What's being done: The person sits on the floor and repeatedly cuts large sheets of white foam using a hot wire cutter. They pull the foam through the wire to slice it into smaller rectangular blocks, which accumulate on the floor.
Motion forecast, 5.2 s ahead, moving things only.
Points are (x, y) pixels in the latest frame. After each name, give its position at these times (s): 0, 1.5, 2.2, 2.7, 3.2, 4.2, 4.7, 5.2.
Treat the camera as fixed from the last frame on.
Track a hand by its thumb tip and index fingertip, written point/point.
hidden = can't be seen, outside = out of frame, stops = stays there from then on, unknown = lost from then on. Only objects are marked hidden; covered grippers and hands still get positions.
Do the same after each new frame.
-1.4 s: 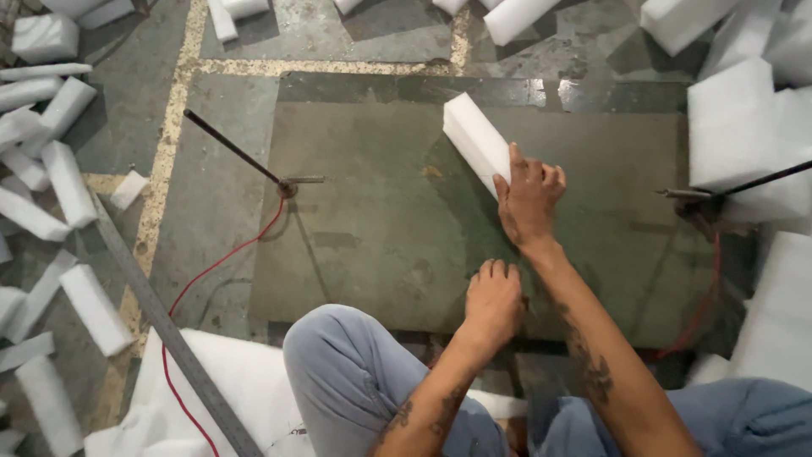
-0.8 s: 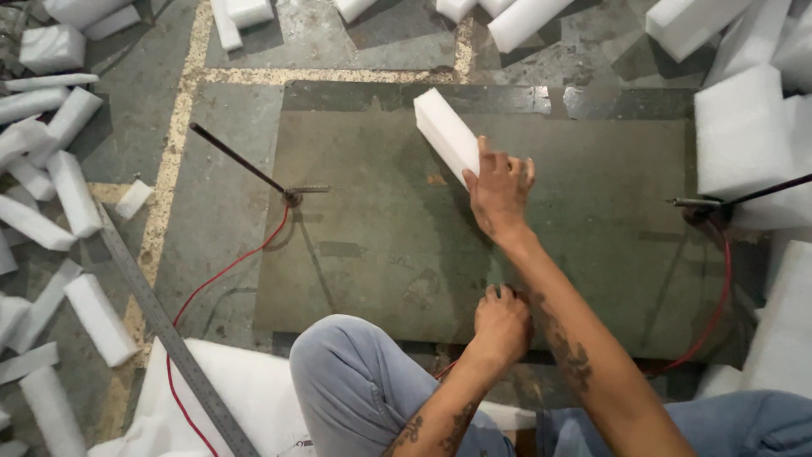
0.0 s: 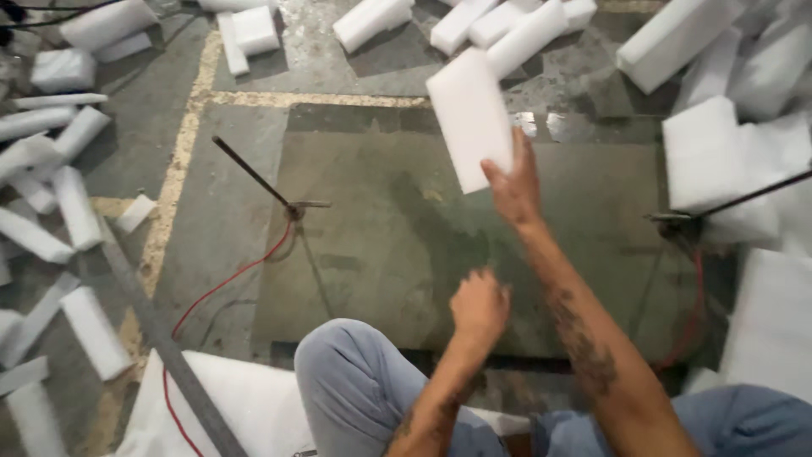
short white foam slab: (471, 121) (563, 369) hidden hidden hidden hidden hidden hidden
left hand: (507, 290)/(489, 276) (569, 369)/(562, 349) (303, 428)/(300, 414) (377, 382)/(371, 354) (441, 445)/(446, 418) outside/(467, 437) (460, 425)/(464, 403) (535, 358)/(532, 328)
right hand: (485, 170)/(511, 135) (607, 398)/(571, 389) outside outside outside (724, 426)/(745, 395) (684, 384)/(714, 361) (639, 360)/(670, 338)

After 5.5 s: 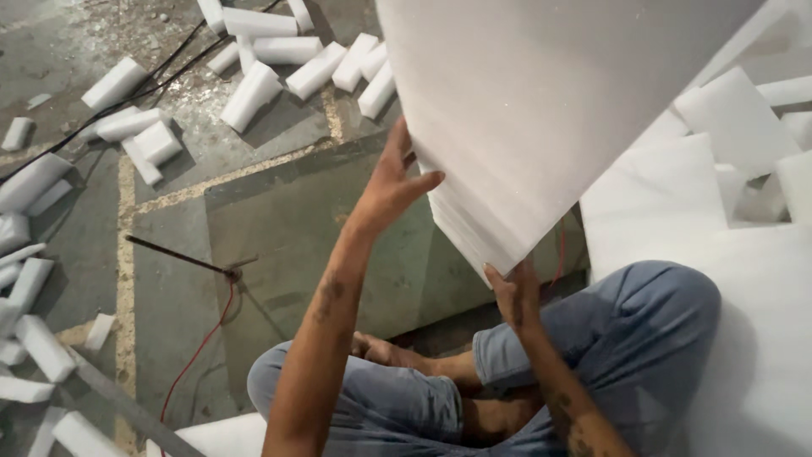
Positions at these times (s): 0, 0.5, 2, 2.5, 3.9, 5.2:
large white foam sheet: (539, 108) (569, 110) (501, 105) (463, 88) (361, 83) (300, 76)
left hand: (442, 178)/(411, 115) (460, 161)/(458, 112) (413, 130)/(408, 87) (386, 120)/(377, 80) (322, 113)/(320, 85) (289, 115)/(286, 89)
right hand: (487, 268)/(505, 245) (498, 268)/(512, 251) (463, 243)/(483, 221) (445, 235)/(460, 217) (409, 226)/(435, 205) (388, 211)/(410, 190)

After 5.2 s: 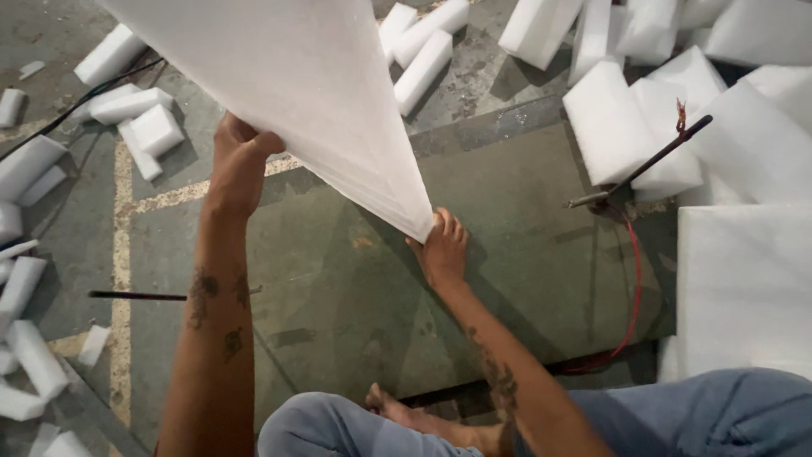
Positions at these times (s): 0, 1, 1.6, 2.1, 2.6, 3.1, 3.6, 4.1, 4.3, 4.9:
large white foam sheet: (298, 76) (36, 192) (25, 215) (708, 153) (750, 171) (727, 178) (671, 172) (593, 135) (553, 118) (499, 114)
small white foam block: hidden outside (415, 319) (381, 72) stops
left hand: (278, 146)/(275, 103) (9, 338)/outside (127, 385)/(128, 373) (494, 302)/(494, 221) (553, 277)/(567, 212) (546, 255)/(553, 190) (514, 241)/(516, 179) (461, 221)/(466, 166) (433, 222)/(435, 168) (394, 209)/(395, 161)
right hand: (409, 239)/(438, 215) (478, 397)/(481, 345) (455, 346)/(464, 256) (544, 349)/(570, 316) (562, 335)/(603, 322) (546, 325)/(568, 313) (537, 313)/(559, 299) (507, 301)/(548, 282) (489, 294)/(529, 275) (468, 281)/(501, 260)

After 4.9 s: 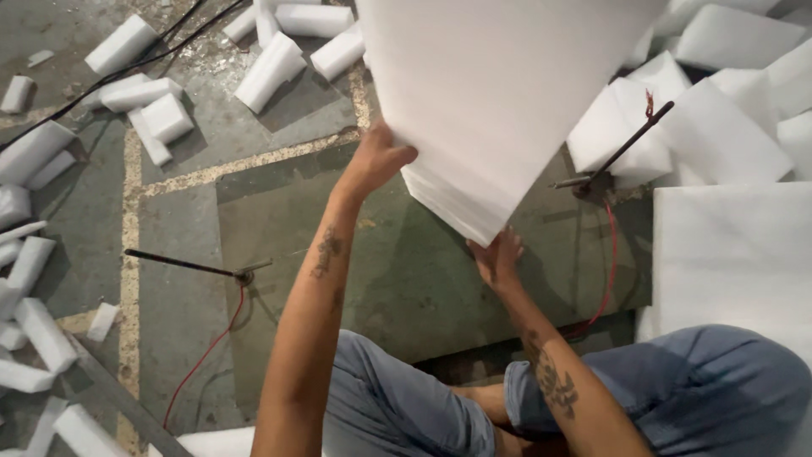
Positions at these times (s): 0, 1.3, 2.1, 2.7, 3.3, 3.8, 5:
large white foam sheet: (495, 89) (345, 80) (295, 72) (223, 67) (90, 217) (235, 124) (674, 144)
left hand: (412, 154)/(413, 117) (319, 142)/(319, 121) (296, 150)/(296, 132) (236, 183)/(230, 190) (221, 377)/(225, 369) (332, 323)/(335, 318) (509, 212)/(519, 157)
right hand: (465, 242)/(494, 226) (408, 217)/(437, 196) (399, 222)/(425, 193) (457, 284)/(491, 239) (516, 271)/(535, 245) (476, 368)/(480, 299) (527, 297)/(545, 280)

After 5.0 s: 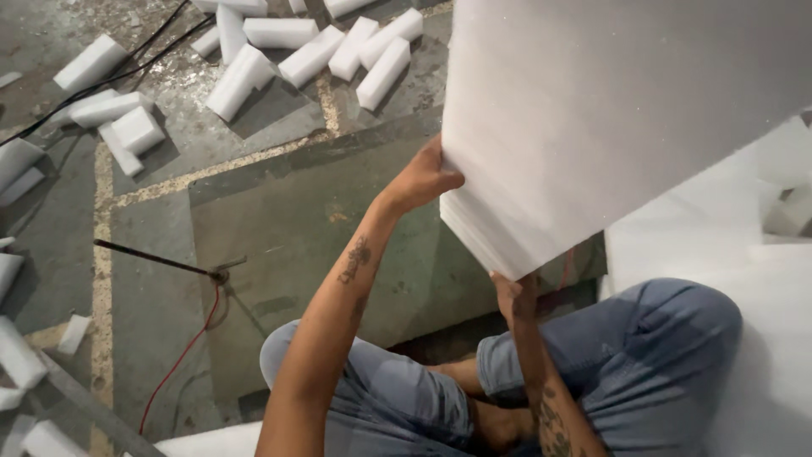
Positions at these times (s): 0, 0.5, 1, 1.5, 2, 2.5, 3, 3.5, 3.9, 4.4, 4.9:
large white foam sheet: (596, 114) (550, 112) (495, 107) (420, 106) (368, 98) (340, 100) (317, 98) (298, 98) (276, 74) (355, 92) (347, 117)
left hand: (458, 178)/(465, 131) (437, 165)/(439, 123) (410, 153)/(407, 112) (363, 145)/(360, 114) (322, 142)/(320, 113) (305, 138)/(303, 107) (293, 144)/(289, 116) (282, 146)/(278, 119) (270, 143)/(266, 118) (295, 133)/(292, 112) (277, 155)/(262, 125)
right hand: (492, 271)/(507, 254) (482, 260)/(496, 244) (464, 244)/(481, 227) (433, 234)/(460, 217) (409, 230)/(436, 211) (395, 223)/(422, 203) (383, 222)/(412, 198) (378, 222)/(405, 199) (383, 254)/(405, 223) (452, 230)/(489, 186) (466, 231)/(486, 212)

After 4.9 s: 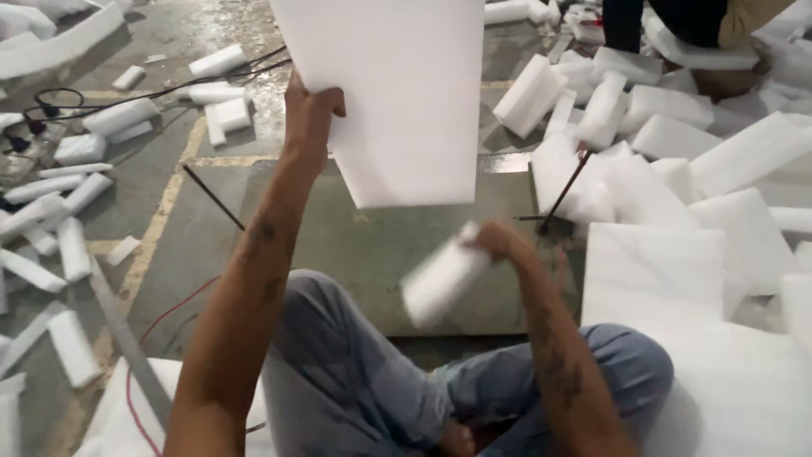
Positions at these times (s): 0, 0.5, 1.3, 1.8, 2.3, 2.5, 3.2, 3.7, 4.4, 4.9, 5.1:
large white foam sheet: (391, 89) (343, 103) (417, 88) (454, 96) (551, 127) (586, 125) (586, 142) (561, 145) (413, 97) (387, 100) (381, 106)
left hand: (336, 98)/(333, 77) (293, 133)/(289, 105) (367, 129)/(348, 92) (491, 222)/(462, 209) (503, 135)/(471, 61) (503, 133)/(505, 72) (484, 154)/(490, 101) (470, 148)/(468, 101) (411, 128)/(415, 100) (389, 121)/(391, 100) (381, 122)/(386, 101)
right hand: (462, 237)/(484, 230) (457, 226)/(463, 219) (494, 202)/(499, 178) (458, 257)/(488, 222) (502, 286)/(521, 262) (503, 283)/(525, 261) (480, 279)/(496, 269) (475, 273)/(499, 261) (438, 245)/(461, 242) (423, 240)/(449, 231) (420, 237)/(443, 232)

